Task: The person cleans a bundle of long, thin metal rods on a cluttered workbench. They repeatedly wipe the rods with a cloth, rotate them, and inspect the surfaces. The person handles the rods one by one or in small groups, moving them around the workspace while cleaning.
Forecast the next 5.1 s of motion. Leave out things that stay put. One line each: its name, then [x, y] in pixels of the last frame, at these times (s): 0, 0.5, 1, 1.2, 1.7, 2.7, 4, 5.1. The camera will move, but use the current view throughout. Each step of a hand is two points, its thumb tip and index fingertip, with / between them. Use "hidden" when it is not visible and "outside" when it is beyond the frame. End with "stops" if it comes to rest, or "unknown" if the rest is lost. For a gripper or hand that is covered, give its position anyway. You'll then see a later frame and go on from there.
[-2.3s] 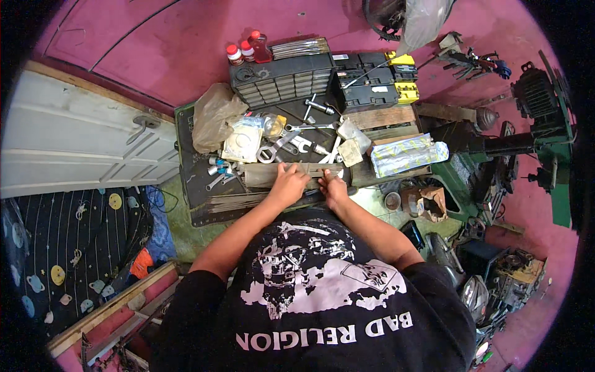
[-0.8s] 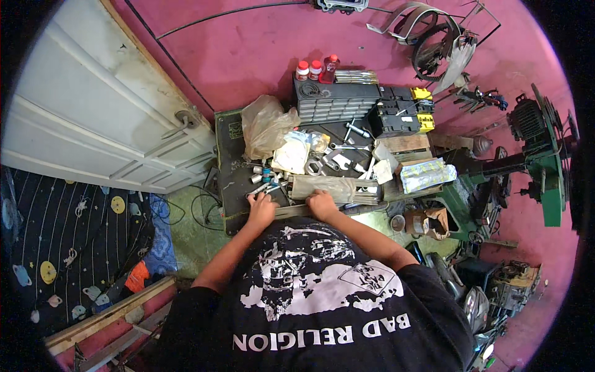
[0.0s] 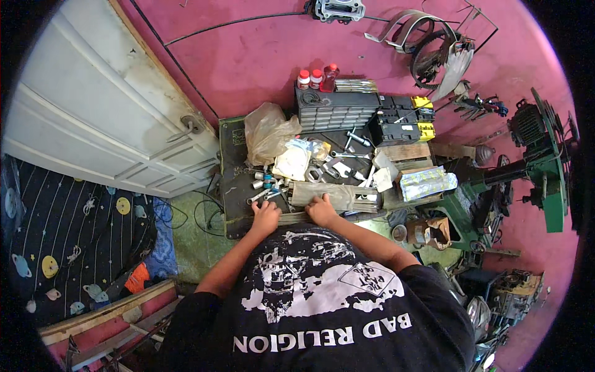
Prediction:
small bunch of thin metal rods: hidden hidden [293, 209] [287, 202] [244, 205] [220, 193] [245, 205] [254, 194]
loose pile of long metal rods: [293, 218] [294, 218] [294, 217] [279, 220] stops
left hand: [277, 217]/[277, 214] [278, 219]/[278, 215] [278, 214]/[278, 212] [269, 213]/[270, 209] [248, 210]/[248, 205] [235, 198]/[237, 195] [253, 208]/[248, 206] [259, 198]/[259, 184]
right hand: [309, 212]/[310, 211] [312, 213]/[313, 212] [310, 204]/[311, 202] [308, 198]/[304, 194] [245, 206]/[238, 196] [258, 209]/[251, 187] [247, 195]/[245, 195] [252, 194]/[249, 190]

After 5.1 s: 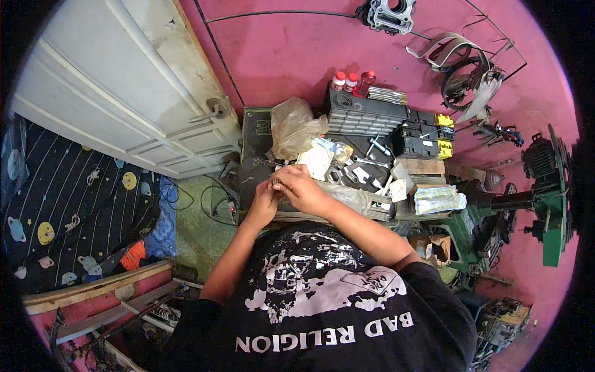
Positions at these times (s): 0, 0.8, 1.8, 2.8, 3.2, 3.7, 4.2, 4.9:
small bunch of thin metal rods: [276, 187] [289, 189] [395, 219] [362, 210] [357, 215] hidden hidden hidden
loose pile of long metal rods: [293, 217] [293, 217] [293, 217] [293, 217] [293, 217] [311, 216] [304, 218] [301, 216]
left hand: [279, 192]/[281, 177] [282, 195]/[286, 188] [357, 208]/[359, 205] [360, 207]/[360, 207] [354, 212]/[357, 207] [284, 221]/[285, 211] [286, 220]/[289, 215] [285, 216]/[284, 215]
right hand: [277, 187]/[274, 182] [295, 189]/[295, 183] [423, 228]/[420, 226] [373, 200]/[369, 201] [372, 204]/[368, 206] [351, 217]/[348, 214] [323, 217]/[323, 214] [319, 214]/[320, 211]

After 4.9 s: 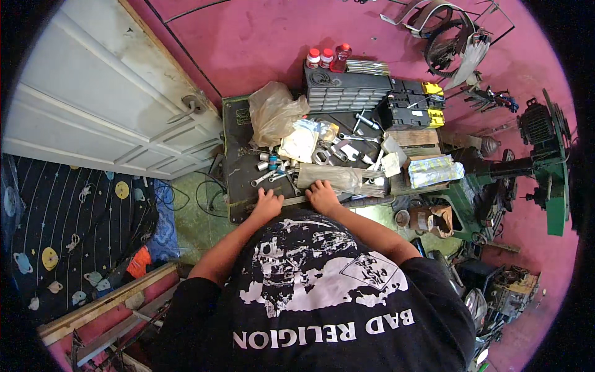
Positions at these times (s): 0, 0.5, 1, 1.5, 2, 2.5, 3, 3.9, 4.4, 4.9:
left hand: [277, 203]/[276, 202] [264, 208]/[263, 204] [271, 207]/[271, 202] [269, 203]/[270, 202] stops

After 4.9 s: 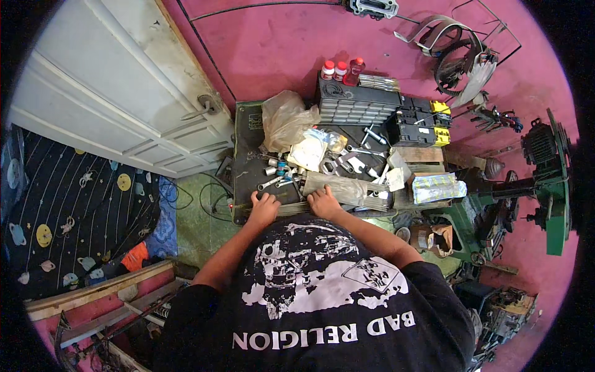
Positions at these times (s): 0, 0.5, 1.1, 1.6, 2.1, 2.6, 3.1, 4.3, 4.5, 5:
small bunch of thin metal rods: hidden hidden hidden [294, 196] [277, 186] [284, 187] [320, 168] [394, 218] [394, 212] [390, 208]
left hand: [277, 208]/[277, 205] [276, 210]/[275, 207] [275, 209]/[276, 205] [269, 206]/[271, 203] [278, 192]/[278, 186] [287, 191]/[287, 187] [324, 166]/[329, 166] [365, 200]/[368, 202] stops
right hand: [312, 203]/[313, 200] [314, 203]/[316, 202] [314, 204]/[314, 201] [321, 193]/[317, 188] [281, 183]/[279, 174] [288, 189]/[286, 172] [349, 209]/[350, 209] [420, 230]/[420, 235] [420, 223]/[421, 227] [412, 215]/[414, 220]

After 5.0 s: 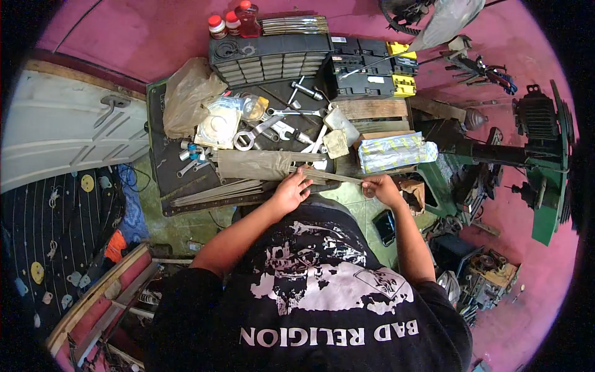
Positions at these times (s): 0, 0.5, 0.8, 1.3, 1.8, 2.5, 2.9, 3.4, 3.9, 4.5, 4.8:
small bunch of thin metal rods: [333, 177] [323, 172] [312, 171] [304, 172] hidden hidden hidden hidden hidden hidden hidden
left hand: [299, 168]/[307, 168] [299, 168]/[305, 170] [299, 168]/[304, 170] [297, 170]/[303, 168] [258, 178]/[268, 175] [201, 198]/[202, 191] [203, 193]/[204, 190] [204, 193]/[204, 190] [205, 189]/[202, 191] [200, 192]/[199, 193] [197, 191]/[196, 189]
right hand: [363, 185]/[366, 190] [354, 179]/[355, 181] [336, 175]/[335, 174] [315, 171]/[315, 171] [328, 175]/[325, 165] [241, 186]/[235, 180] [238, 185]/[241, 182] [233, 187]/[234, 181] [245, 179]/[247, 177] [249, 180]/[252, 181] [244, 183]/[245, 176]

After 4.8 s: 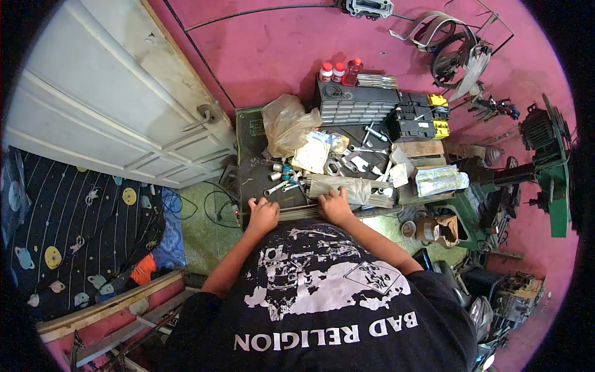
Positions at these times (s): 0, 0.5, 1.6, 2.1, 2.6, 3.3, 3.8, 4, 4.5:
small bunch of thin metal rods: hidden hidden hidden hidden hidden [294, 186] [284, 194] [284, 193] [302, 186]
left hand: [276, 212]/[275, 211] [277, 215]/[276, 215] [279, 217]/[279, 213] [277, 216]/[278, 214] [278, 216]/[278, 213] [284, 199]/[284, 195] [288, 199]/[286, 194] [287, 199]/[285, 194] [303, 191]/[299, 186]
right hand: [322, 208]/[323, 202] [326, 208]/[327, 207] [326, 208]/[325, 205] [325, 207]/[325, 206] [325, 205]/[324, 202] [313, 183]/[307, 178] [292, 190]/[286, 182] [290, 193]/[284, 181] [322, 191]/[316, 178]

